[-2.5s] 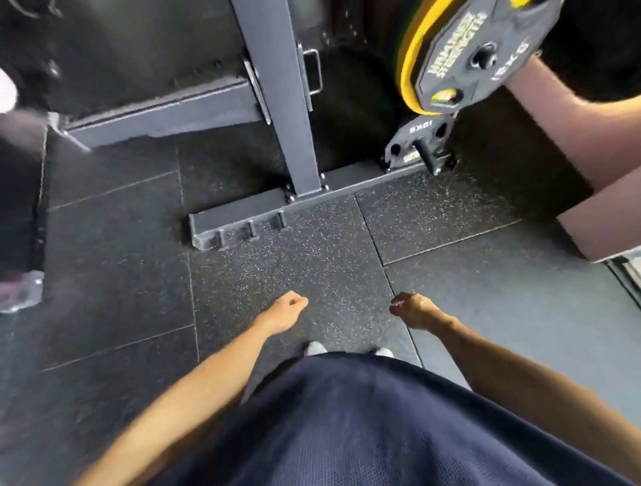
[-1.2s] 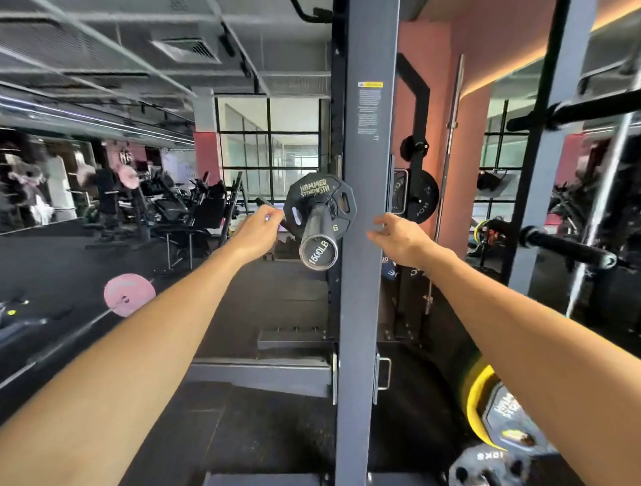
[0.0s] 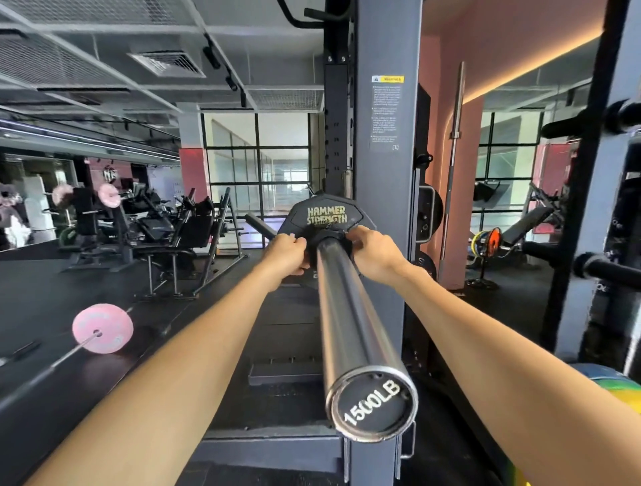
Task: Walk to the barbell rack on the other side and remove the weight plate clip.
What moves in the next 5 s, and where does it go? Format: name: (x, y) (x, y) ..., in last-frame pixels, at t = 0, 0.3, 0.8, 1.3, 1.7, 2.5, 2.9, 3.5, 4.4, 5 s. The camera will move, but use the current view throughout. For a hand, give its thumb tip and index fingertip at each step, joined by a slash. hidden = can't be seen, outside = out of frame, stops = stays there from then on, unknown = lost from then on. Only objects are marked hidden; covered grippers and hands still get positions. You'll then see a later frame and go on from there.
black barbell collar clip: (325, 238) (332, 237) (329, 235) (334, 238) (334, 238) (338, 258) (351, 289) outside outside (75, 398)
left hand: (300, 239)/(307, 251) (312, 227)/(318, 236) (314, 225)/(321, 234) (332, 223)/(327, 226) (325, 227)/(324, 235) (330, 243)/(338, 260) (335, 265)/(352, 292) (391, 415)/(431, 482) outside/(61, 458) (64, 449)/(84, 371)
right hand: (362, 248)/(343, 242) (370, 259)/(355, 262) (335, 210)/(351, 253) (337, 222)/(345, 245) (363, 224)/(355, 242) (372, 247)/(372, 270) (396, 277)/(396, 310) (504, 388)/outside (127, 440)/(136, 474) (120, 372)/(128, 377)

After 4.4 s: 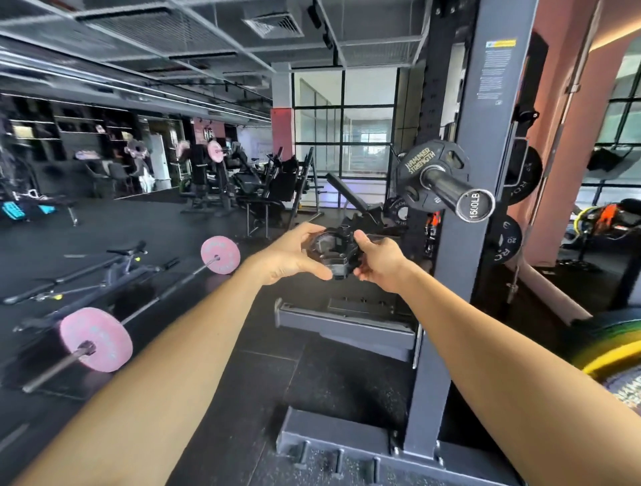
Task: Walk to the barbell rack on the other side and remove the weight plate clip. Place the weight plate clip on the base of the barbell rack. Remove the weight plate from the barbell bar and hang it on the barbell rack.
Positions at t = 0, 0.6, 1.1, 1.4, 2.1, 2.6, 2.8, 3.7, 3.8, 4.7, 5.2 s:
black barbell collar clip: (335, 251) (288, 244) (304, 271) (308, 298) (309, 301) (310, 306) stops
left hand: (333, 281)/(330, 235) (289, 263)/(285, 236) (304, 285)/(303, 265) (306, 308)/(306, 291) (308, 310)/(303, 290) (305, 305)/(301, 288) (315, 299)/(311, 279) (418, 238)/(410, 209) (415, 222)/(411, 195) (408, 192)/(403, 185) (403, 186)/(399, 182)
right hand: (354, 233)/(352, 251) (305, 238)/(306, 243) (316, 268)/(315, 271) (317, 294)/(316, 298) (319, 293)/(325, 295) (317, 293)/(322, 285) (331, 289)/(335, 275) (471, 244)/(474, 216) (480, 224)/(481, 198) (461, 164)/(463, 159) (470, 171)/(472, 169)

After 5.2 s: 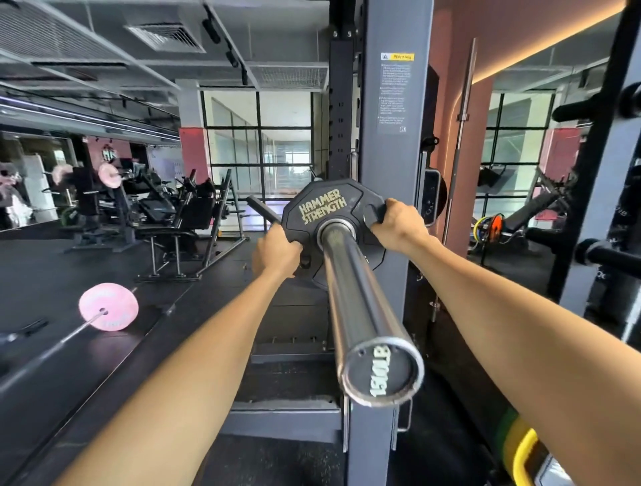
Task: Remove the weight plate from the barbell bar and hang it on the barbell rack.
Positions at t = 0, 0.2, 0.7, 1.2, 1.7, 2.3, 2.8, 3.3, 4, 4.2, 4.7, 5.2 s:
black Hammer Strength 2.5 kg plate: (335, 233) (337, 244) (352, 289) (367, 349) (591, 271) outside outside outside outside outside outside outside
left hand: (290, 245)/(286, 239) (281, 257)/(279, 250) (258, 315)/(259, 311) (219, 404)/(227, 399) (494, 279)/(501, 275) outside outside outside outside outside (609, 90)/(604, 80) outside/(626, 124)
right hand: (378, 221)/(380, 218) (382, 227)/(389, 226) (437, 273)/(436, 267) (514, 335)/(492, 306) outside outside outside outside outside outside outside outside

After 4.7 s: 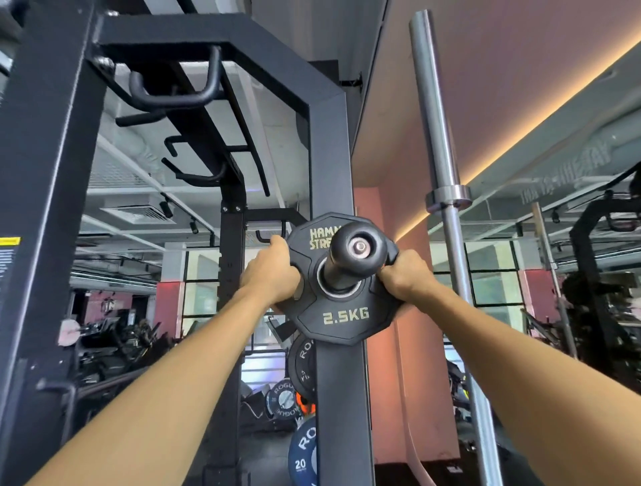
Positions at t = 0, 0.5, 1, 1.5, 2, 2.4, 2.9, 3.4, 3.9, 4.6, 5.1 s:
left hand: (284, 266)/(280, 254) (299, 324)/(278, 317) outside/(124, 451) unknown
right hand: (384, 269)/(387, 273) (383, 306)/(400, 304) outside/(310, 410) unknown

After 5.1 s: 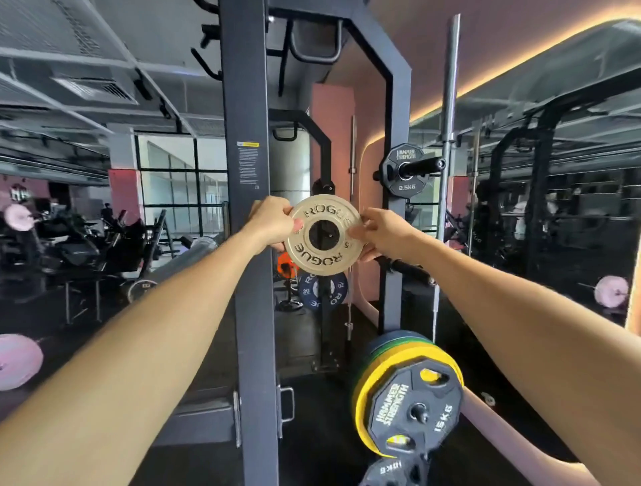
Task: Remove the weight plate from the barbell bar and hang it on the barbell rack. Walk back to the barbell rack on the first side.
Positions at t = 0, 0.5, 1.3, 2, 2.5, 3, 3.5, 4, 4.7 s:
small cream Rogue plate: (324, 234) (380, 228) (427, 213) (445, 163) (420, 169) (409, 171) (413, 171) (413, 171) hidden
left hand: (300, 221)/(297, 221) (364, 216)/(362, 215) (412, 203)/(409, 204) (433, 153)/(431, 152) (408, 162)/(402, 162) (394, 167)/(387, 165) (397, 197)/(385, 191) (365, 272)/(349, 271) outside
right hand: (350, 232)/(352, 231) (404, 224)/(403, 224) (447, 211)/(447, 211) (461, 161)/(460, 162) (431, 167)/(434, 172) (418, 170)/(424, 178) (416, 199)/(416, 198) (378, 276)/(370, 271) outside

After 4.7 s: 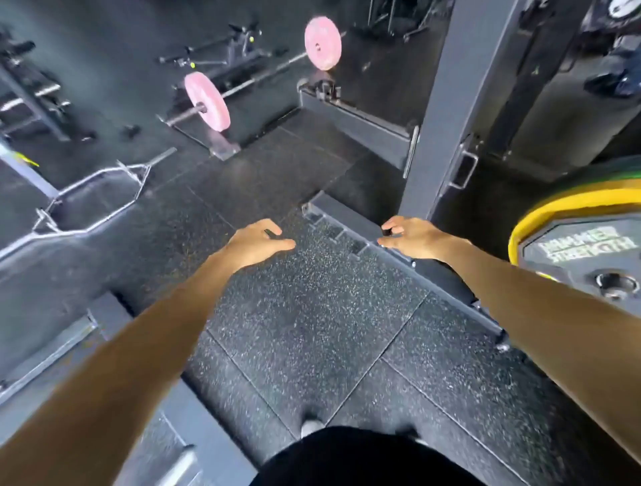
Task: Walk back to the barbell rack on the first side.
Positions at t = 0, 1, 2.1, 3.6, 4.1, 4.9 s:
left hand: (294, 247)/(281, 242) (284, 393)/(277, 407) (172, 231)/(171, 241) (244, 58)/(244, 63) (282, 30)/(281, 36) (357, 6)/(356, 11)
right hand: (375, 245)/(380, 235) (350, 363)/(352, 352) (223, 203)/(230, 209) (274, 65)/(278, 72) (308, 41)/(311, 47) (377, 11)/(378, 17)

